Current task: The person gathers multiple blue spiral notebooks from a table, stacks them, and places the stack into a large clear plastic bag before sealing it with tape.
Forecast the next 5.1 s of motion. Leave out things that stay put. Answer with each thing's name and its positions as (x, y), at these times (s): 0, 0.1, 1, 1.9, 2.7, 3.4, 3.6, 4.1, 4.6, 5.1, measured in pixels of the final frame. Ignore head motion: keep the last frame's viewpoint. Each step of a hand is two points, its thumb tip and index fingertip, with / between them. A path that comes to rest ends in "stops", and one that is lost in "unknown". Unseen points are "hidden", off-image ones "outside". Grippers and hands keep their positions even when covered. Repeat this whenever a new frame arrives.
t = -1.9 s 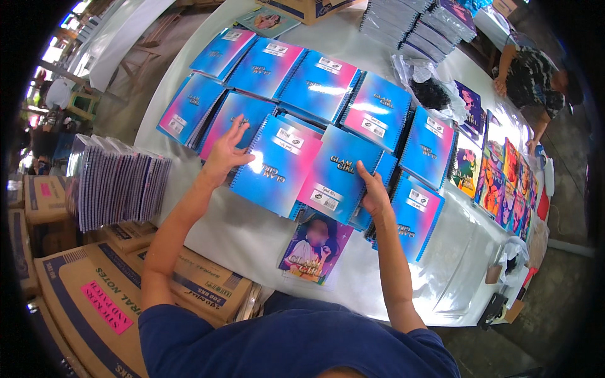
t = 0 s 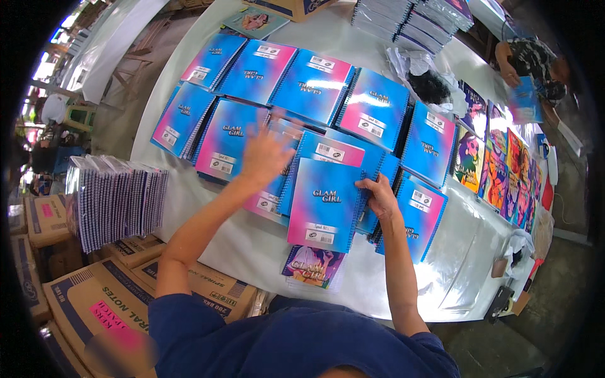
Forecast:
stack of blue and pink spiral notebooks: (326, 198) (326, 198) (340, 179) (355, 190) (357, 192) (360, 220) (362, 200) (368, 202) (396, 209) (394, 210)
blue and pink spiral notebook: (229, 137) (229, 137) (300, 186) hidden hidden hidden hidden hidden hidden hidden
blue and pink spiral notebook: (271, 175) (271, 175) (271, 175) (271, 175) (271, 175) (349, 180) (361, 194) hidden hidden hidden
blue and pink spiral notebook: (312, 86) (312, 86) (312, 86) (312, 86) (312, 86) (312, 86) (312, 86) (312, 87) (339, 66) (403, 211)
left hand: (303, 161)/(326, 142) (276, 146)/(275, 119) (280, 226)/(300, 233) (282, 89)/(270, 70) (335, 169)/(365, 161) (292, 182)/(329, 191) (329, 159)/(354, 184) (317, 133)/(326, 94) (339, 76)/(330, 66) (387, 204)/(410, 189)
right hand: (359, 182)/(359, 171) (358, 182)/(359, 171) (358, 172)/(361, 161) (374, 178)/(383, 167) (383, 180)/(384, 168) (392, 185)/(391, 176) (402, 179)/(392, 175) (394, 201)/(397, 182) (420, 213)/(423, 198) (425, 209)/(421, 200)

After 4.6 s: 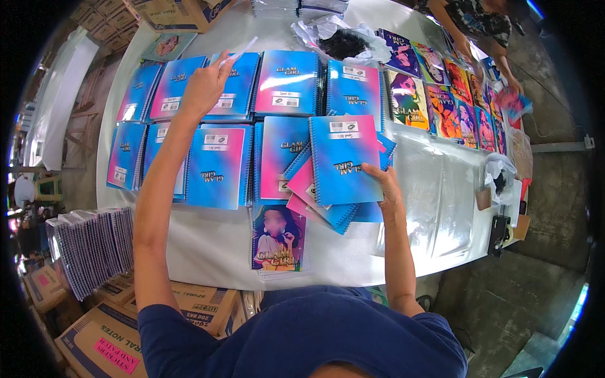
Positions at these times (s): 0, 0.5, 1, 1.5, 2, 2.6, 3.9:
stack of blue and pink spiral notebooks: (340, 172) (340, 173) (345, 168) (358, 178) (359, 177) (353, 183) (410, 220)
blue and pink spiral notebook: (233, 57) (341, 170) hidden hidden hidden hidden hidden
blue and pink spiral notebook: (286, 82) (286, 82) (286, 82) (287, 83) (279, 75) (361, 169) hidden
left hand: (235, 66)/(230, 61) (327, 169)/(346, 147) (332, 131)/(321, 109) (312, 104)/(305, 75) (310, 89)/(294, 65) (323, 155)/(354, 163) (406, 227)/(428, 213)
right hand: (365, 167)/(367, 153) (371, 162)/(367, 155) (364, 170)/(367, 155) (381, 180)/(379, 168) (381, 180)/(379, 167) (392, 173)/(380, 167) (431, 215)/(425, 204)

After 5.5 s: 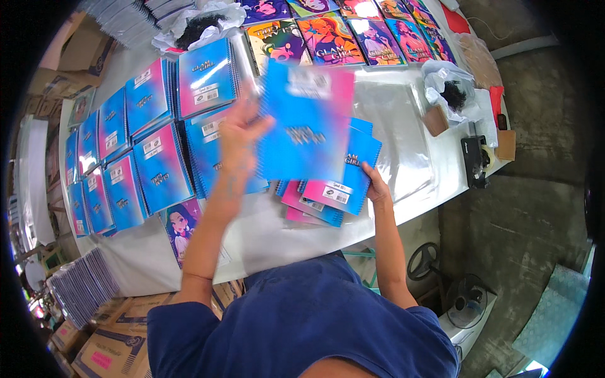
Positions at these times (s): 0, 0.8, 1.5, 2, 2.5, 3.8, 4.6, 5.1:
stack of blue and pink spiral notebooks: (336, 178) (321, 165) (329, 165) (349, 167) (352, 175) (359, 180) stops
left hand: (274, 122)/(251, 83) (245, 167)/(227, 149) (315, 160)/(281, 130) (333, 209)/(285, 140) (337, 210)/(308, 149) (322, 191)/(325, 162) (328, 190)/(333, 157) (329, 197)/(331, 158)
right hand: (363, 165)/(356, 156) (346, 164)/(345, 150) (344, 161)/(344, 146) (371, 198)/(376, 154) (371, 202)/(375, 153) (369, 204)/(373, 163) stops

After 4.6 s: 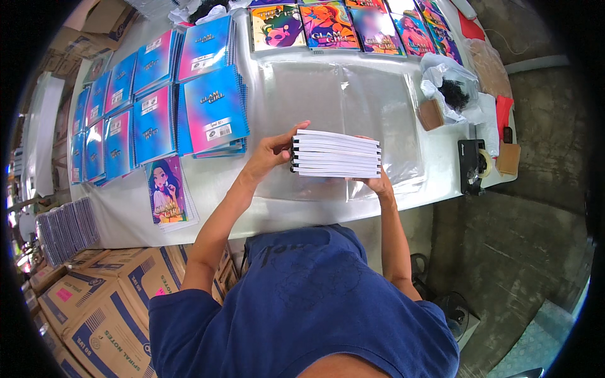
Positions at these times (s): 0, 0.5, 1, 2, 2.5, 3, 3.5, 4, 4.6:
stack of blue and pink spiral notebooks: (337, 154) (336, 153) (336, 152) (325, 145) (311, 154) (317, 146) (334, 149) (347, 139) (344, 137)
left hand: (290, 153)/(305, 127) (290, 161)/(304, 128) (288, 176)/(300, 127) (285, 121)/(274, 99) (190, 119)/(186, 107) (311, 149)/(288, 119) (301, 144)/(291, 116) (311, 167)/(293, 105) (314, 154)/(304, 118)
right hand: (342, 183)/(354, 141) (342, 181)/(356, 139) (343, 179)/(352, 142) (343, 140)/(359, 142) (204, 140)/(194, 138) (349, 129)/(354, 138) (339, 135)/(340, 126) (354, 165)/(362, 122) (348, 158)/(358, 124)

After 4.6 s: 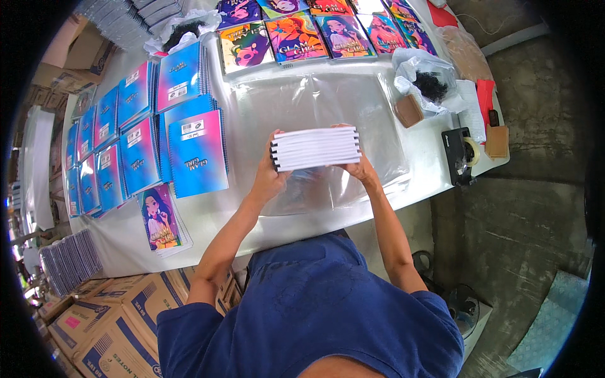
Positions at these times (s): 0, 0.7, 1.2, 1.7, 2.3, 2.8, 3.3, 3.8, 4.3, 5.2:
stack of blue and pink spiral notebooks: (316, 148) (315, 129) (355, 142) (347, 148) (318, 142) stops
blue and pink spiral notebook: (198, 154) (198, 154) (198, 154) (198, 154) (198, 154) (195, 152) (177, 149) stops
clear plastic wrapping sheet: (317, 144) (317, 144) (317, 144) (317, 144) (317, 144) (317, 144) (322, 149) (326, 147) (304, 149) (303, 150)
left hand: (293, 169)/(279, 135) (289, 127)/(286, 131) (301, 163)/(302, 140) (293, 159)/(293, 136) (299, 146)/(284, 128) (222, 151)/(210, 132) (248, 133)/(240, 109) (365, 117)/(369, 116) (308, 133)/(280, 111) (316, 140)/(283, 117)
right hand: (326, 168)/(332, 133) (322, 119)/(326, 120) (377, 138)/(367, 139) (366, 142)/(359, 140) (328, 139)/(338, 134) (386, 150)/(394, 145) (389, 162)/(398, 157) (380, 177)/(372, 159) (321, 205)/(312, 194) (322, 221)/(312, 209)

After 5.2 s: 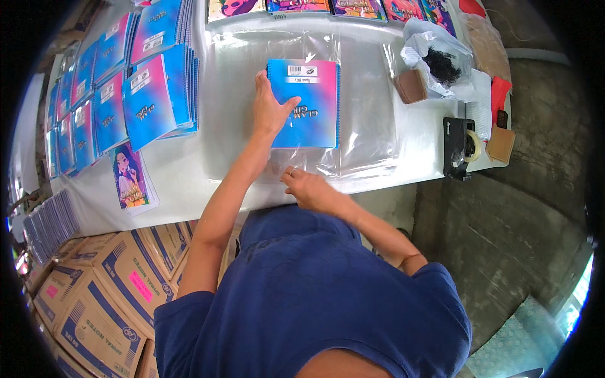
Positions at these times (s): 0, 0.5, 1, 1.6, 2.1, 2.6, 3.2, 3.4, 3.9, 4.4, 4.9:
clear plastic wrapping sheet: (284, 109) (284, 105) (282, 105) (279, 109) (292, 108) (300, 99) (295, 101) (293, 100) (293, 96) (293, 97) (296, 104)
left hand: (298, 99)/(264, 71) (298, 99)/(262, 73) (289, 97)/(261, 74) (222, 148)/(205, 136) (255, 167)/(253, 140) (297, 101)/(275, 77) (246, 87)/(249, 53) (284, 98)/(313, 86) (286, 100)/(307, 89) (295, 93)/(316, 82) (291, 78)/(330, 57)
right hand: (294, 189)/(285, 175) (293, 163)/(292, 147) (314, 157)/(307, 149) (297, 137)/(292, 111) (288, 126)/(293, 115) (288, 119)/(290, 120) (291, 124)/(291, 124) (291, 125)/(291, 125) (317, 122)/(300, 109) (317, 123)/(298, 112) (341, 181)/(330, 176)

